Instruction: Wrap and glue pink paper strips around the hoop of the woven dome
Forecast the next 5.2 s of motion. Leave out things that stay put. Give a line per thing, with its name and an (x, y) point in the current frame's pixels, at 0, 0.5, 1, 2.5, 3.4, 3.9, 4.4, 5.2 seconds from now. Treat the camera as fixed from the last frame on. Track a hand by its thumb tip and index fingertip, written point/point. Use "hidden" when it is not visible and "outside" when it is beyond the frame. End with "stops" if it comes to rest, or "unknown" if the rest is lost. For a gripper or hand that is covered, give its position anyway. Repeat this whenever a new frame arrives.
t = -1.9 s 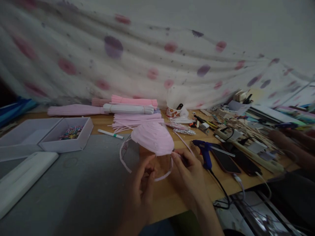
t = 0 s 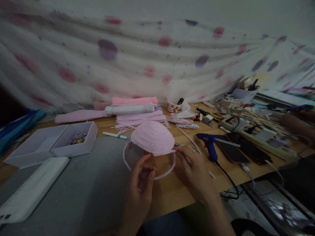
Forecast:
pink woven dome with wire hoop: (152, 142) (152, 142) (152, 141) (151, 142) (150, 142) (149, 142) (143, 138) (142, 142)
long pink strip: (174, 151) (174, 151) (173, 151) (173, 151) (172, 150) (171, 149) (162, 146) (160, 149)
left hand: (153, 171)/(149, 157) (151, 170)/(150, 156) (151, 170)/(149, 156) (148, 172)/(147, 160) (146, 172)/(144, 158) (144, 171)/(138, 176) (123, 179)/(119, 187) (122, 179)/(117, 173)
right hand: (179, 153)/(171, 150) (178, 153)/(170, 150) (177, 153)/(170, 150) (176, 153)/(169, 151) (176, 150)/(170, 148) (174, 150)/(169, 148) (162, 148)/(160, 146) (161, 151)/(159, 149)

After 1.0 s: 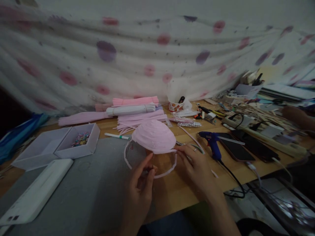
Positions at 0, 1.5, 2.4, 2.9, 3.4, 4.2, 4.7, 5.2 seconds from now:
pink woven dome with wire hoop: (153, 141) (152, 142) (151, 143) (151, 142) (145, 139) (145, 142) (142, 150) (143, 150)
long pink strip: (175, 151) (175, 151) (174, 150) (173, 149) (164, 145) (162, 149) (159, 162) (167, 169)
left hand: (153, 170)/(151, 156) (150, 172)/(149, 160) (148, 172)/(146, 159) (147, 171)/(141, 176) (125, 180)/(122, 188) (124, 180)/(119, 174) (145, 183)/(135, 185) (166, 177)/(164, 174)
right hand: (179, 152)/(172, 150) (178, 152)/(171, 151) (178, 149)/(172, 148) (176, 149)/(171, 148) (164, 148)/(162, 146) (163, 151)/(161, 149) (162, 163)/(158, 162) (175, 168)/(169, 163)

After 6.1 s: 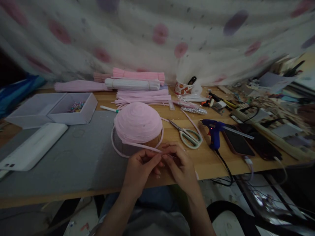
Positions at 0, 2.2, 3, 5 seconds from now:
long pink strip: (159, 151) (166, 164) (165, 165) (167, 167)
blue hot glue gun: (214, 130) (212, 146) (176, 160) (209, 147)
left hand: (163, 154)/(159, 159) (171, 163)/(170, 174) (169, 169)/(176, 181) (168, 167)/(171, 177)
right hand: (165, 154)/(162, 157) (199, 146)/(196, 147) (163, 167)/(175, 164) (194, 144)/(200, 148)

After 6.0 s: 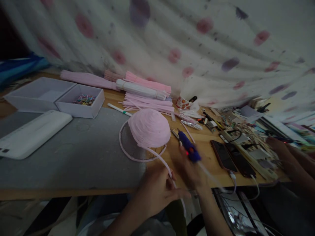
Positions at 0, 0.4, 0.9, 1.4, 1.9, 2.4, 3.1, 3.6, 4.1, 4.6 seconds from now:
long pink strip: (170, 173) (169, 173) (169, 172) (169, 172) (169, 172) (170, 172) (171, 176) stops
blue hot glue gun: (188, 147) (184, 166) (183, 165) (182, 166) (212, 145) (215, 149) (197, 160) (183, 168) (183, 165) (182, 165)
left hand: (186, 188)/(175, 184) (173, 173)/(174, 192) (171, 175)/(175, 190) (171, 175)/(174, 191) (173, 173)/(174, 184) (173, 170)/(176, 184) (172, 171)/(173, 185) (170, 174)/(175, 184) (172, 173)/(173, 185) (172, 172)/(173, 184)
right hand: (183, 149)/(183, 149) (180, 172)/(182, 171) (177, 170)/(182, 171) (175, 168)/(181, 171) (203, 144)/(202, 149) (200, 162)/(201, 160) unknown

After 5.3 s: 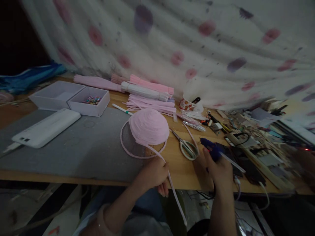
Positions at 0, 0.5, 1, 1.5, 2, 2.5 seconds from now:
long pink strip: (168, 173) (168, 166) (167, 167) (161, 148) (165, 143) (168, 138)
blue hot glue gun: (212, 149) (212, 155) stops
right hand: (204, 148)/(205, 149) (177, 165)/(177, 160) (159, 151)/(160, 160) (160, 148)/(160, 153) (165, 143)/(166, 144) (168, 140)/(167, 141)

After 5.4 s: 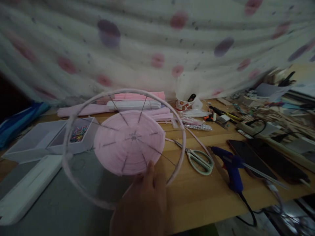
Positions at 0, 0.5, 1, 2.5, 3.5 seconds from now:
pink woven dome with wire hoop: hidden (123, 148) (129, 144) stops
long pink strip: hidden (116, 224) (88, 227) hidden hidden

